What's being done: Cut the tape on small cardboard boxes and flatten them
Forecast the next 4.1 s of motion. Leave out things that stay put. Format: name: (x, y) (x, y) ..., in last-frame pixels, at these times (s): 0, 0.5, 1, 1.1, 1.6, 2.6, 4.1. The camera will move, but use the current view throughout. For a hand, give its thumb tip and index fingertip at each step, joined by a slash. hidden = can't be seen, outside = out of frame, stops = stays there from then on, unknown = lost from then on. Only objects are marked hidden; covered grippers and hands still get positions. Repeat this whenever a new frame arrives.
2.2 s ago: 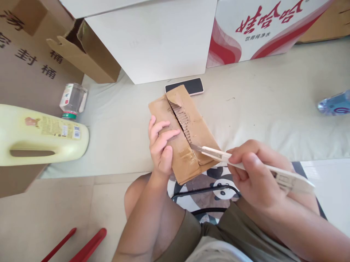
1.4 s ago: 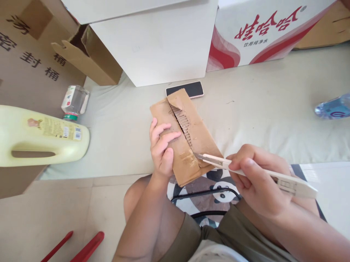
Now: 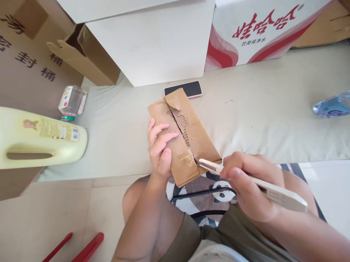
small brown cardboard box with torn flap: (184, 137) (185, 137) (186, 137) (186, 137) (186, 137) (165, 123) (185, 115)
white utility knife: (252, 182) (253, 177) (258, 169) (261, 171) (274, 137) (232, 117) (229, 124)
left hand: (167, 146)/(178, 135) (168, 146)/(178, 136) (169, 148)/(179, 135) (170, 148)/(179, 135) (169, 147)/(179, 135) (132, 132)/(136, 129) (138, 131)/(154, 127)
right hand: (226, 168)/(227, 186) (229, 164)/(232, 184) (239, 155)/(236, 177) (242, 155)/(239, 176) (311, 124)/(287, 143) (219, 129)/(222, 122) (209, 129)/(210, 133)

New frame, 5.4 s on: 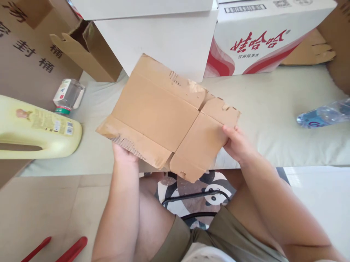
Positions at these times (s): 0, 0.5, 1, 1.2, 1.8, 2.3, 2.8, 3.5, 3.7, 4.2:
small brown cardboard box with torn flap: (167, 116) (322, 67) (302, 51) stops
small brown cardboard box with tape patches: (92, 54) (92, 54) (92, 54) (92, 54) (92, 54) (88, 82) (152, 95) (180, 129) (178, 129) (183, 129)
left hand: (117, 119)/(134, 120) (123, 121)/(129, 124) (123, 122)/(130, 125) (123, 120)/(129, 124) (103, 126)/(106, 139) (100, 126)/(102, 139) (77, 137)/(85, 142) (120, 127)/(135, 125) (123, 123)/(127, 124) (150, 117)/(157, 107)
right hand: (220, 123)/(213, 121) outside outside (346, 52)/(349, 52) (154, 100)/(152, 93) (81, 100)/(63, 86) (152, 108)/(148, 103) (220, 127)/(213, 129) (215, 130)/(212, 123) (214, 134)/(204, 129)

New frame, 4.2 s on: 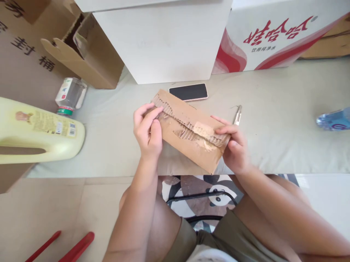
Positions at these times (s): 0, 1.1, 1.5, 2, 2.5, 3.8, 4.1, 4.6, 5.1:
small brown cardboard box with tape patches: (189, 131) (186, 131) (187, 130) (187, 130) (188, 131) (168, 99) (179, 105) (200, 120) (187, 135)
left hand: (156, 120)/(163, 108) (156, 121)/(160, 108) (152, 122)/(155, 107) (153, 122)/(156, 111) (152, 119)/(160, 110) (138, 113)/(148, 116) (150, 115)/(165, 123) (182, 138)/(182, 147) (150, 122)/(152, 108)
right hand: (227, 140)/(216, 134) (222, 140)/(213, 145) (221, 138)/(211, 141) (216, 144)/(211, 143) (218, 143)/(212, 143) (203, 152)/(199, 128) (214, 144)/(213, 118) (227, 135)/(217, 117) (215, 145)/(204, 128)

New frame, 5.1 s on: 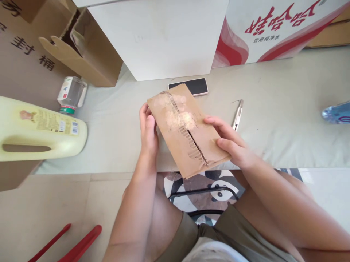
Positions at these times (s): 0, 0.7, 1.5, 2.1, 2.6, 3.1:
white utility knife: (237, 116) (237, 116) (236, 120) (305, 113) (257, 153) (249, 160)
small brown cardboard box with tape patches: (187, 131) (186, 134) (189, 135) (199, 142) (197, 143) (196, 144)
left hand: (148, 118)/(151, 104) (158, 119)/(149, 100) (160, 119)/(149, 103) (169, 123)/(161, 104) (169, 122)/(162, 105) (171, 128)/(162, 106)
right hand: (214, 139)/(203, 123) (213, 143)/(201, 126) (227, 125)/(230, 123) (269, 118)/(290, 89) (226, 148)/(219, 137) (212, 146)/(203, 138)

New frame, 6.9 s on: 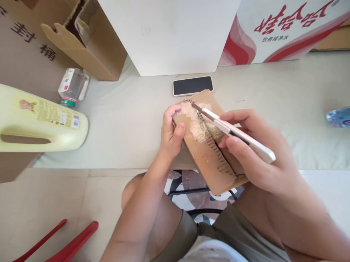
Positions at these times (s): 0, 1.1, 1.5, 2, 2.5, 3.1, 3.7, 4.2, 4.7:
white utility knife: (234, 132) (237, 134) (231, 132) (230, 135) (241, 136) (255, 144) (281, 97) (250, 102) (262, 98)
small brown cardboard box with tape patches: (208, 143) (208, 142) (208, 142) (209, 143) (210, 143) (208, 144) (192, 119) (182, 103) (184, 96)
right hand: (220, 138)/(217, 127) (229, 138)/(220, 132) (224, 139)/(216, 129) (222, 139)/(214, 129) (230, 136)/(222, 130) (240, 147)/(225, 136) (236, 119)/(242, 101) (227, 121)/(232, 107) (211, 138)/(206, 134)

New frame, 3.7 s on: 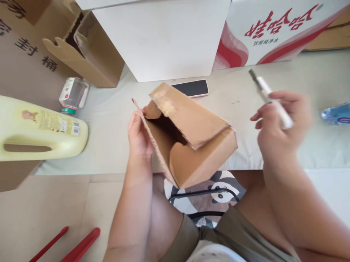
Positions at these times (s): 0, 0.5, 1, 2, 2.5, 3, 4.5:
white utility knife: (271, 100) (244, 104) (252, 102) stops
small brown cardboard box with tape patches: (188, 123) (178, 107) (179, 101) (202, 117) (196, 115) (194, 112) (191, 145)
right hand: (230, 121)/(235, 103) (223, 123)/(227, 109) (207, 141)/(202, 137) (227, 133)/(209, 127) (227, 121)/(213, 127) unknown

